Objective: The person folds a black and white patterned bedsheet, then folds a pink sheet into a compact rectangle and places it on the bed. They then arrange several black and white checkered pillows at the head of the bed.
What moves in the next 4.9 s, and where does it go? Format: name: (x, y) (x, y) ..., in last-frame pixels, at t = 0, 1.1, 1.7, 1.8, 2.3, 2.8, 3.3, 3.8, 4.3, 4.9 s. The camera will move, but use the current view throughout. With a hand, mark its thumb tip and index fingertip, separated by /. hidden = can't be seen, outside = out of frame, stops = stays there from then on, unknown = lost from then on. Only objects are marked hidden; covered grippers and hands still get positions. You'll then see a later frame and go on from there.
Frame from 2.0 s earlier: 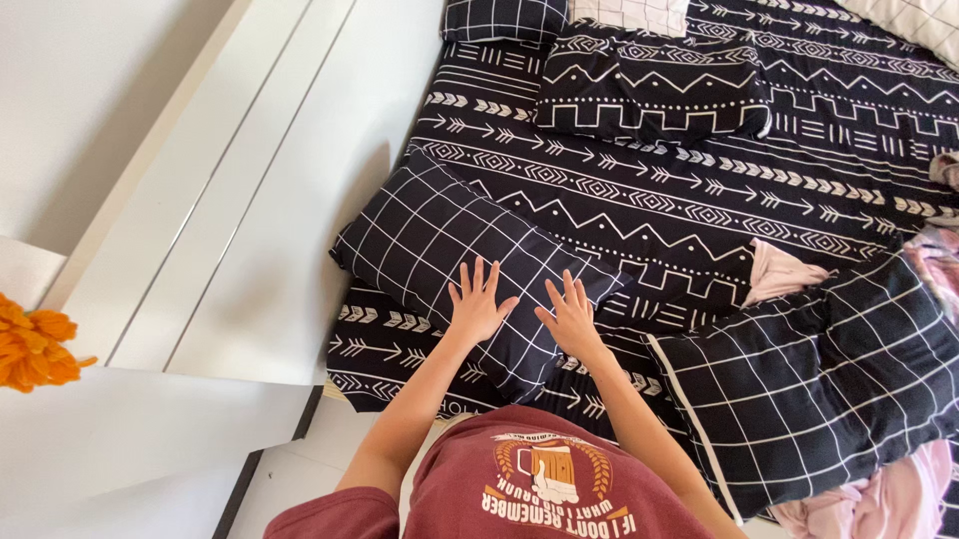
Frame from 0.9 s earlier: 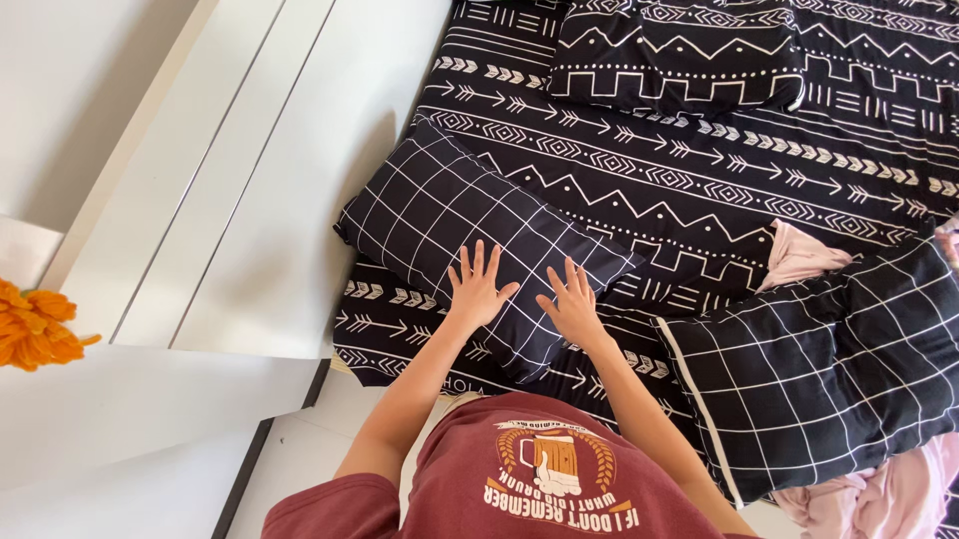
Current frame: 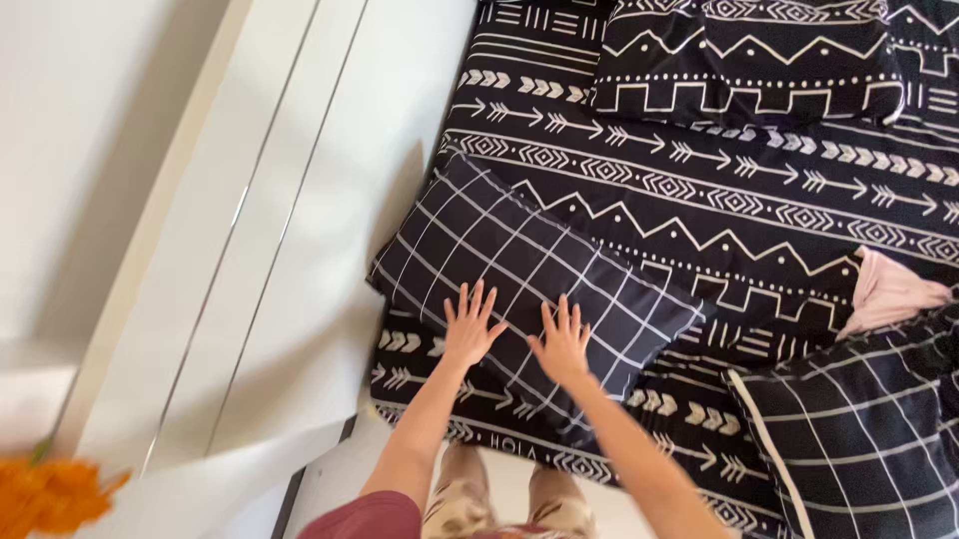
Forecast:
black checkered pillow: (524, 284) (540, 271) (545, 257) (548, 216) (568, 233) (555, 269) (549, 299) (587, 266) (572, 334) (525, 310)
left hand: (506, 324)/(493, 288) (412, 231)/(396, 228) (455, 305)/(458, 326) (486, 268)/(483, 296) (434, 261)/(425, 255) (416, 237)/(430, 235) (397, 291)/(408, 302) (395, 258)/(412, 264) (441, 301)/(442, 285) (318, 211)/(338, 199)
right hand: (528, 339)/(547, 303) (534, 296)/(553, 281) (584, 260)/(578, 253) (565, 278)/(584, 257) (651, 286)/(642, 289) (586, 402)/(584, 408) (583, 367)/(566, 367) (533, 396)/(556, 349) (608, 426)/(623, 401) (749, 365)/(723, 377)

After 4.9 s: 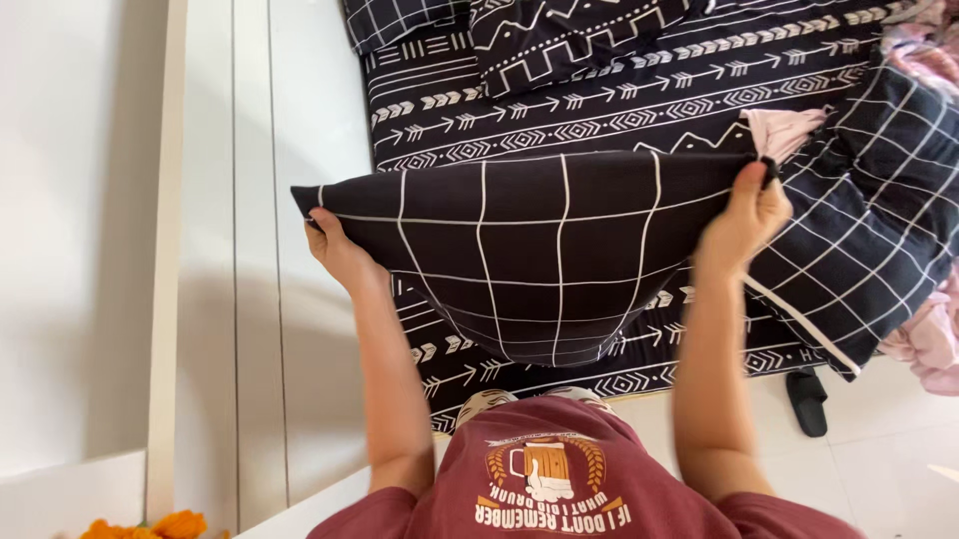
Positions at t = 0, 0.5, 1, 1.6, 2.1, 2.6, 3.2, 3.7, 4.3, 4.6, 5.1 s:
black checkered pillow: (532, 247) (551, 196) (624, 159) (637, 238) stops
black and white patterned bedsheet: (629, 120) (629, 120) (629, 120) (629, 120) (473, 211) (490, 218) (499, 225) (521, 256) (535, 251) (527, 245) (499, 241)
left hand: (317, 210)/(329, 199) (395, 229)/(405, 225) (500, 195)/(508, 208) (436, 335)/(428, 339) (442, 341)/(440, 355) (451, 340)/(452, 348) (442, 326)/(456, 334) (423, 279)/(439, 290) (421, 220)/(440, 219) (414, 214)/(432, 211) (363, 226)/(385, 218)
right hand: (738, 177)/(723, 203) (646, 233)/(651, 226) (754, 163)/(762, 179) (519, 303)/(517, 302) (458, 374)/(456, 381) (478, 358)/(474, 360) (488, 349)/(483, 349) (527, 367)/(522, 360) (412, 423)/(411, 414) (428, 317)/(433, 309) (379, 294)/(393, 299)

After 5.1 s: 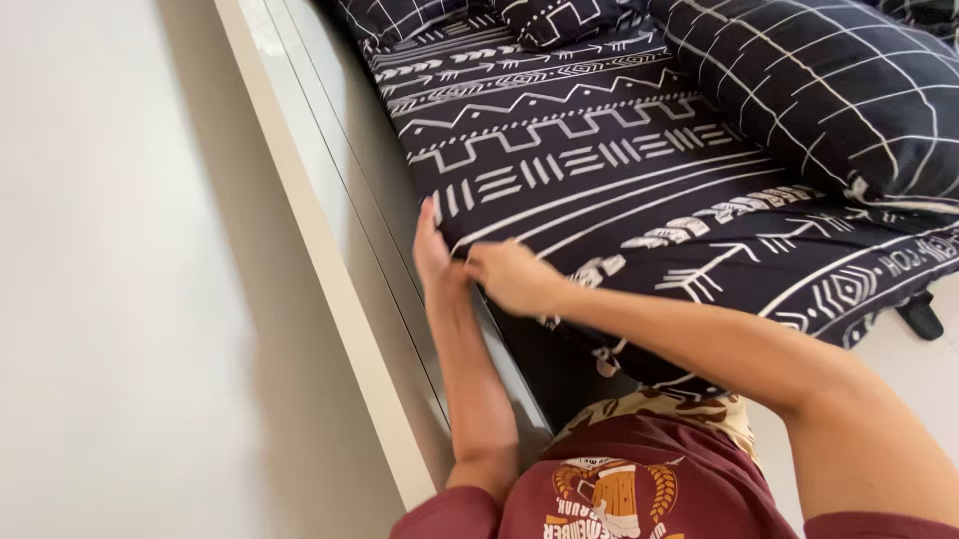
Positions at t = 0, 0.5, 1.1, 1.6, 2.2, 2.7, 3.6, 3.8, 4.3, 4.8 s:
black and white patterned bedsheet: (599, 180) (610, 206) (643, 195) (653, 188) (666, 180) (647, 165) (630, 131) (623, 109) (612, 130) (640, 140)
left hand: (428, 203)/(449, 193) (441, 282)/(458, 274) (509, 252)/(530, 245) (588, 244)/(596, 242) (628, 227)/(585, 258) (599, 227)/(580, 250) (475, 130)/(491, 135) (436, 96)/(452, 95) (460, 191)/(474, 193) (519, 198)/(535, 205)
right hand: (469, 267)/(482, 274) (481, 336)/(487, 332) (641, 421)/(636, 406) (730, 321)/(734, 323) (707, 337)/(706, 339) (627, 340)/(644, 335) (514, 147)/(520, 148) (505, 127)/(513, 127) (495, 196)/(501, 196) (482, 193)/(484, 194)

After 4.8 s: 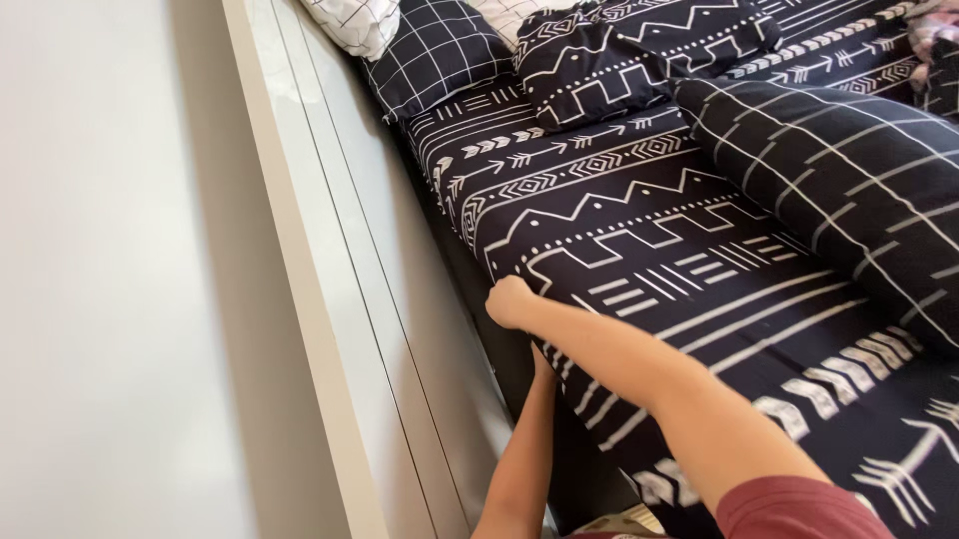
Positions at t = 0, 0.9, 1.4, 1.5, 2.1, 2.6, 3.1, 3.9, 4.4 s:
black and white patterned bedsheet: (674, 255) outside (865, 401) (824, 373) (593, 312) (478, 278) (491, 281) (531, 316) (682, 183)
left hand: (543, 313)/(559, 317) (557, 464)/(586, 434) (583, 486)/(615, 479) (604, 478)/(628, 467) (562, 512)/(575, 492) (470, 489)/(484, 462) (507, 483)/(514, 476) (467, 451)/(478, 444) (556, 508)/(539, 534)
right hand: (505, 312)/(506, 311) outside (708, 476)/(696, 478) (701, 458)/(691, 459) (616, 475)/(611, 472) (506, 474)/(506, 468) (553, 460)/(555, 448) (599, 437)/(596, 428) (663, 380)/(643, 391)

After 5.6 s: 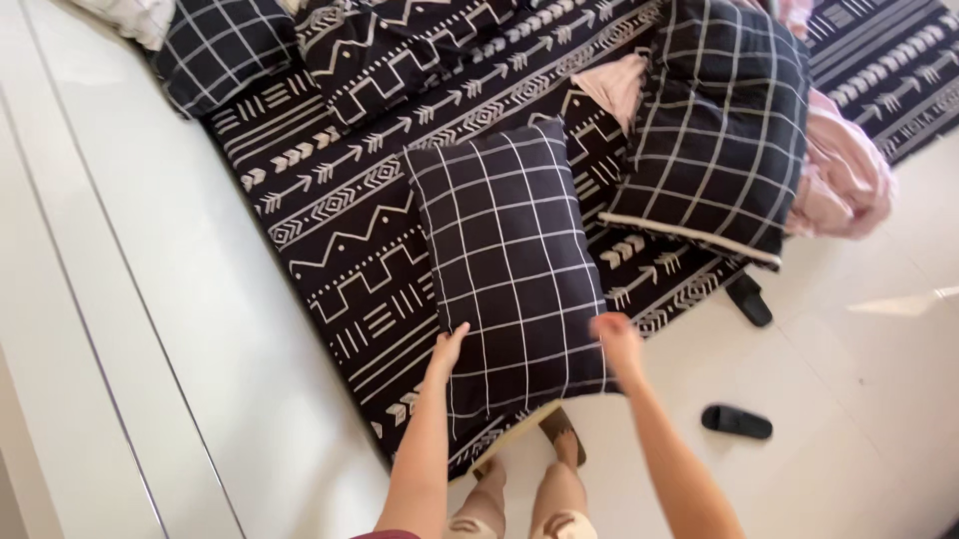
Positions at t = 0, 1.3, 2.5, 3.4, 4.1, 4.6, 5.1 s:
black checkered pillow: (509, 269) (331, 294) (293, 388) stops
black checkered pillow with white edge: (716, 127) (716, 127) (693, 190) (500, 111) (453, 167) stops
pink sheet: (842, 172) (842, 172) (842, 172) (842, 172) (725, 194) (773, 208) (841, 339)
left hand: (467, 319)/(452, 329) (370, 394)/(336, 387) (611, 317)/(598, 290) (513, 255)/(483, 265) (655, 258)/(647, 254) (664, 270)/(661, 279) (707, 297)/(714, 294)
right hand: (587, 329)/(588, 327) (343, 339)/(340, 293) (733, 291)/(749, 295) (599, 234)/(599, 205) (753, 263)/(787, 249) (719, 302)/(707, 289) (789, 255)/(758, 247)

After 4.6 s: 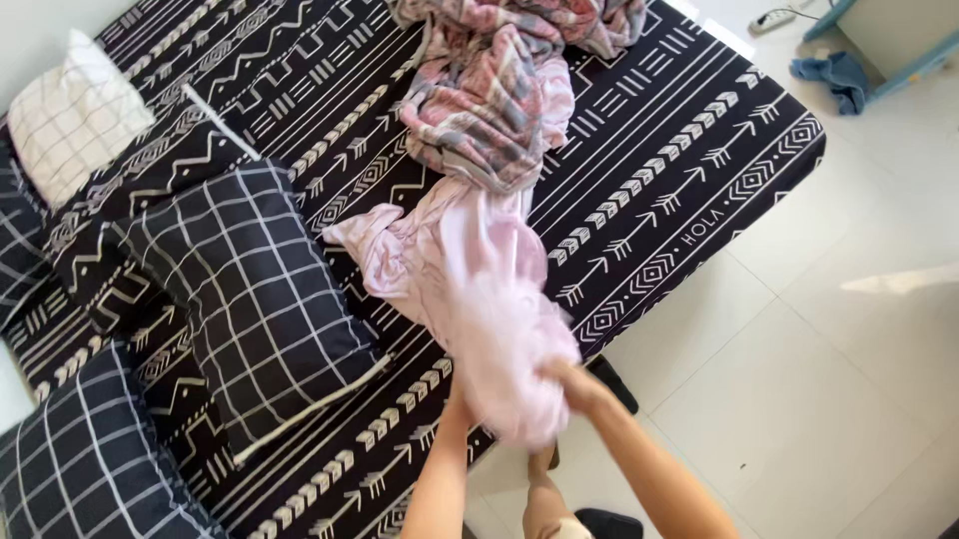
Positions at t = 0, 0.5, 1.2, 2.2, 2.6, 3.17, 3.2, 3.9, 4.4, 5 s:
pink sheet: (487, 299) (466, 445) outside outside outside outside outside outside outside outside
left hand: (472, 354)/(486, 358) (404, 427)/(435, 411) (187, 519)/(205, 497) outside/(383, 532) (190, 494)/(202, 486) outside/(348, 491) (327, 530)/(333, 492) outside/(285, 507) (272, 512)/(273, 492) (330, 513)/(339, 499)
right hand: (534, 375)/(532, 358) (540, 334)/(520, 327) (455, 444)/(448, 428) outside (463, 537)/(460, 507) (372, 513)/(380, 503) (384, 497)/(389, 489) (378, 511)/(371, 491) (431, 481)/(421, 467) (361, 529)/(352, 517)

